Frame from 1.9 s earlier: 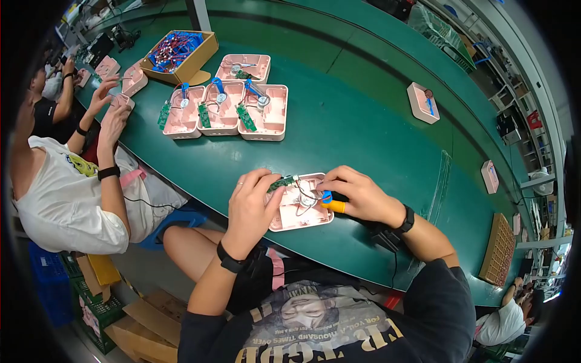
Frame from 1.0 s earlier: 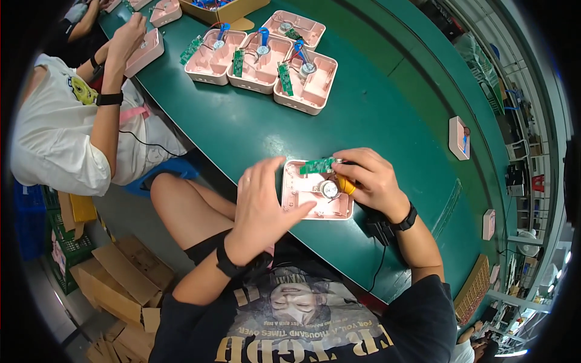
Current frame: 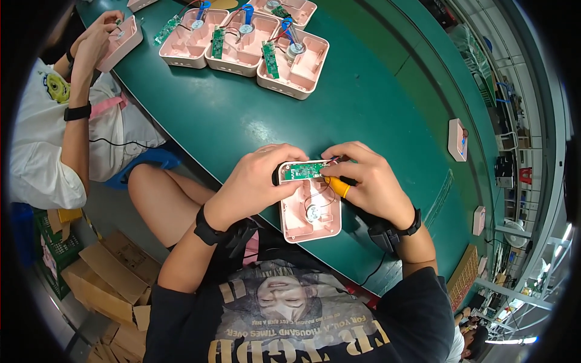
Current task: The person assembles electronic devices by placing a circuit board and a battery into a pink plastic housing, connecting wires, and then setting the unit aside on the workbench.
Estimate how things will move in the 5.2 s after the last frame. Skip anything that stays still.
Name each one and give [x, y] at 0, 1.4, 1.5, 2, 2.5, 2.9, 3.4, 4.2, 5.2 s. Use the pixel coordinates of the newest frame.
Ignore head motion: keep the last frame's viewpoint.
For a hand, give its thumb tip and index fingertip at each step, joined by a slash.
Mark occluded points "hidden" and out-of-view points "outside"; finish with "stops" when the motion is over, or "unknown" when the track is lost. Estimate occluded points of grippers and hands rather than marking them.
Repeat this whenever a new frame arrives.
pink plastic housing: [310, 203] [321, 186] [321, 185] [312, 184] [313, 188] [307, 183] [314, 211] [310, 182] [311, 188]
green circuit board: [304, 171] [289, 163] [289, 162] [288, 165] [285, 159] [285, 159] [291, 177] [281, 161] [281, 163]
blue cylindrical battery: hidden [329, 148] [329, 148] [329, 148] [329, 148] [329, 148] [297, 157] [316, 165] [315, 167]
left hand: [299, 186]/[302, 160] [287, 180]/[279, 184] [287, 180]/[279, 184] [287, 178]/[279, 181] [274, 176]/[272, 173] [277, 175]/[276, 172] [283, 190]/[283, 184] [282, 175]/[274, 174] [281, 177]/[274, 177]
right hand: [332, 183]/[326, 174] [332, 182]/[330, 162] [331, 181]/[329, 161] [325, 190]/[322, 171] [332, 206]/[319, 194] [341, 199]/[335, 189] [317, 156]/[303, 141] [326, 183]/[324, 162] [300, 217]/[317, 165]

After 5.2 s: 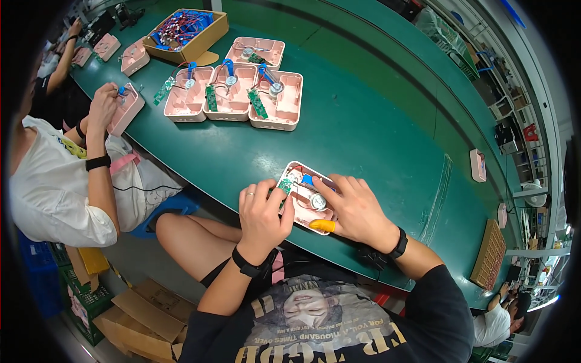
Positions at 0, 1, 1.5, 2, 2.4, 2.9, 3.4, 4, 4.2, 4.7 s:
pink plastic housing: [308, 198] [412, 90] [431, 102] stops
pink plastic housing: [276, 100] [287, 157] [290, 170] [290, 164] [283, 173] [283, 168] [288, 181] [287, 189] [291, 192] [302, 195]
blue cylindrical battery: [310, 181] [419, 91] [438, 105] [438, 105] [438, 105] hidden hidden hidden hidden hidden
green circuit board: [257, 103] [264, 147] [268, 155] [279, 146] [280, 149] [272, 141] [273, 147] [265, 157] [268, 167] [281, 174]
blue cylindrical battery: [266, 74] [304, 134] [308, 142] [315, 128] hidden hidden hidden [348, 144] stops
left hand: [288, 198]/[282, 199] [273, 187]/[260, 169] [269, 158]/[260, 150] [268, 147]/[267, 149] [273, 145]/[270, 151] [270, 176]/[243, 143] [272, 178]/[262, 149] [270, 184]/[261, 158] [274, 186]/[266, 162] [284, 188]/[281, 170]
right hand: [312, 228]/[317, 181] [401, 96]/[419, 86] [307, 148]/[299, 135] [315, 133]/[300, 122] [298, 158]/[286, 149] [299, 148]/[293, 138] [293, 155]/[291, 143] [289, 162]/[286, 152] [296, 169]/[292, 163] [313, 178]/[308, 166]

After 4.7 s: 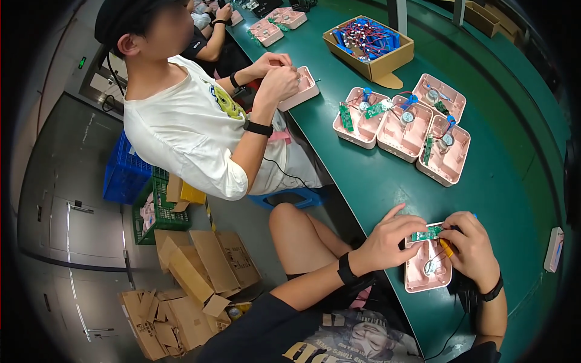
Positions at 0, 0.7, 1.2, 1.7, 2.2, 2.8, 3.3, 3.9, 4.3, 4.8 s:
pink plastic housing: [428, 260] [439, 276] [440, 279] [438, 277] [439, 257] [436, 243] [434, 239] [435, 241] stops
green circuit board: [424, 234] [436, 249] [439, 248] [438, 247] [431, 235] [427, 221] [425, 217] [425, 220] [427, 223] [427, 226]
blue cylindrical battery: [481, 231] [481, 231] [481, 231] [481, 231] [470, 233] [466, 226] stops
left hand: [416, 243]/[423, 228] [428, 257]/[436, 243] [430, 258]/[433, 252] [429, 258]/[431, 253] [424, 247]/[423, 246] [420, 235]/[416, 234] [418, 230]/[414, 232] [419, 233]/[414, 234] [422, 236]/[417, 237] [424, 238]/[420, 238]
right hand: [442, 248]/[444, 237] [449, 260]/[453, 249] [450, 259]/[450, 252] [449, 257]/[449, 251] [466, 255]/[465, 242] [462, 247]/[456, 235] [450, 255]/[446, 250] [463, 246]/[458, 238] [442, 254]/[445, 237] [438, 258]/[444, 237]

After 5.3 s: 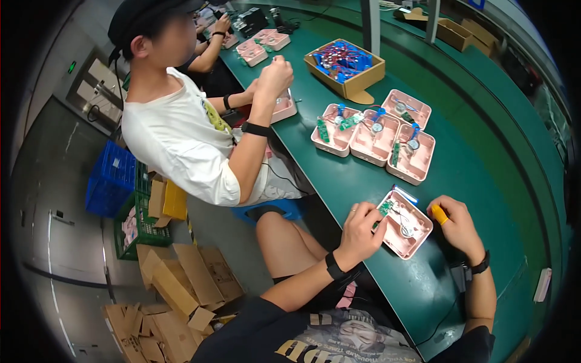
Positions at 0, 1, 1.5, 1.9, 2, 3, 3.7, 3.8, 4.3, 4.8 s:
pink plastic housing: [402, 225] [412, 245] [404, 241] [400, 238] [398, 238] [400, 239] [362, 216] [361, 215] [361, 216] [367, 220]
green circuit board: [384, 210] [386, 222] [380, 221] [381, 220] [380, 220] [379, 224] [365, 216] [363, 215] [352, 210] [348, 215]
blue cylindrical battery: [405, 194] [405, 194] [416, 219] [405, 225] [405, 226] [406, 225] [370, 203] [369, 202] [369, 205] [381, 209]
left hand: [384, 219]/[380, 219] [382, 232]/[377, 230] [378, 232]/[371, 231] [380, 232]/[374, 231] [380, 233]/[373, 232] [387, 202]/[385, 199] unknown
right hand: [430, 220]/[425, 207] [424, 210]/[418, 204] [419, 227]/[414, 210] [410, 235]/[406, 224] [410, 233]/[408, 223] [410, 236]/[410, 225] [368, 233]/[370, 207] [367, 236]/[371, 207] [353, 252]/[374, 206] [361, 252]/[378, 209]

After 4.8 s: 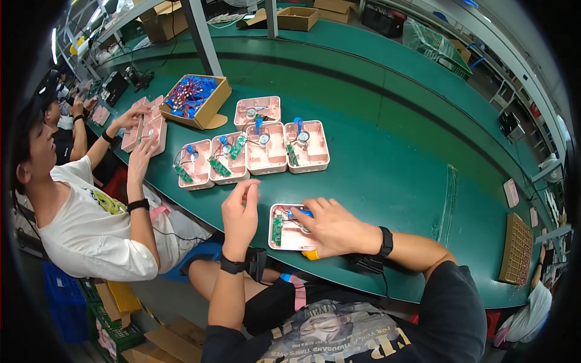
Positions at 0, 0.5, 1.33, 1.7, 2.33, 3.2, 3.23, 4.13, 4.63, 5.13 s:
pink plastic housing: [294, 227] [403, 121] [418, 143] stops
pink plastic housing: [307, 146] [303, 163] [298, 214] [298, 215] [298, 215] [304, 239] [304, 239] [303, 230] [285, 224] [286, 222]
blue cylindrical battery: [300, 213] [413, 118] [428, 137] [428, 137] [428, 137] hidden hidden hidden hidden hidden
green circuit board: [292, 155] [287, 167] [286, 200] [285, 206] [291, 192] [287, 225] [287, 225] [281, 218] [263, 213] [264, 212]
blue cylindrical battery: [299, 125] [299, 139] [322, 181] [307, 186] [311, 179] [318, 178] [318, 178] [308, 188] [251, 204] [251, 204]
left hand: [261, 190]/[262, 185] [306, 196]/[293, 181] [282, 208]/[276, 199] [282, 202]/[275, 200] [293, 225]/[271, 202] [294, 232]/[286, 216] [293, 232]/[285, 217] [282, 230]/[280, 227] [265, 229]/[264, 226] [266, 226]/[265, 224]
right hand: [307, 252]/[299, 210] [402, 128]/[413, 118] [317, 197]/[308, 182] [312, 185]/[299, 175] [310, 197]/[303, 189] [309, 220]/[300, 215] [309, 220]/[299, 215] [310, 196]/[299, 187] [304, 223]/[292, 219] [314, 215]/[305, 216]

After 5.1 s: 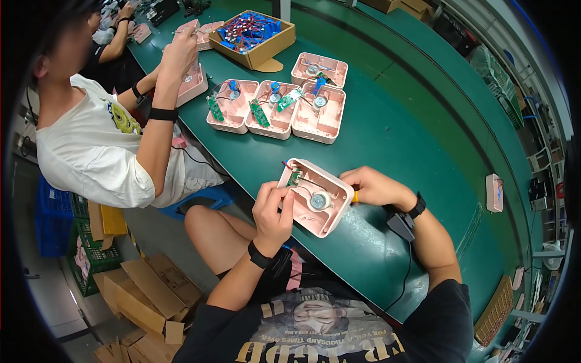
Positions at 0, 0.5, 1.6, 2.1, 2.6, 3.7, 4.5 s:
pink plastic housing: [316, 197] [319, 195] [322, 233] [322, 202] [323, 203] [333, 180] [451, 132]
pink plastic housing: [319, 113] [319, 113] [319, 113] [319, 113] [319, 113] [319, 113] [311, 149]
green circuit board: [294, 178] [298, 177] [318, 207] [300, 185] [300, 186] [321, 172] hidden
blue cylindrical battery: [285, 163] [285, 163] [321, 183] [331, 181] [325, 186] hidden hidden
left hand: [290, 193]/[289, 191] [298, 193]/[295, 189] [308, 220]/[308, 216] [300, 197]/[295, 198] [301, 197]/[296, 198] [297, 164]/[286, 146] [295, 184]/[286, 159]
right hand: [344, 200]/[334, 197] [335, 197]/[326, 184] [339, 187]/[324, 175] [336, 190]/[329, 172] [333, 192]/[328, 179] [346, 199]/[335, 150] [408, 117]/[413, 93]

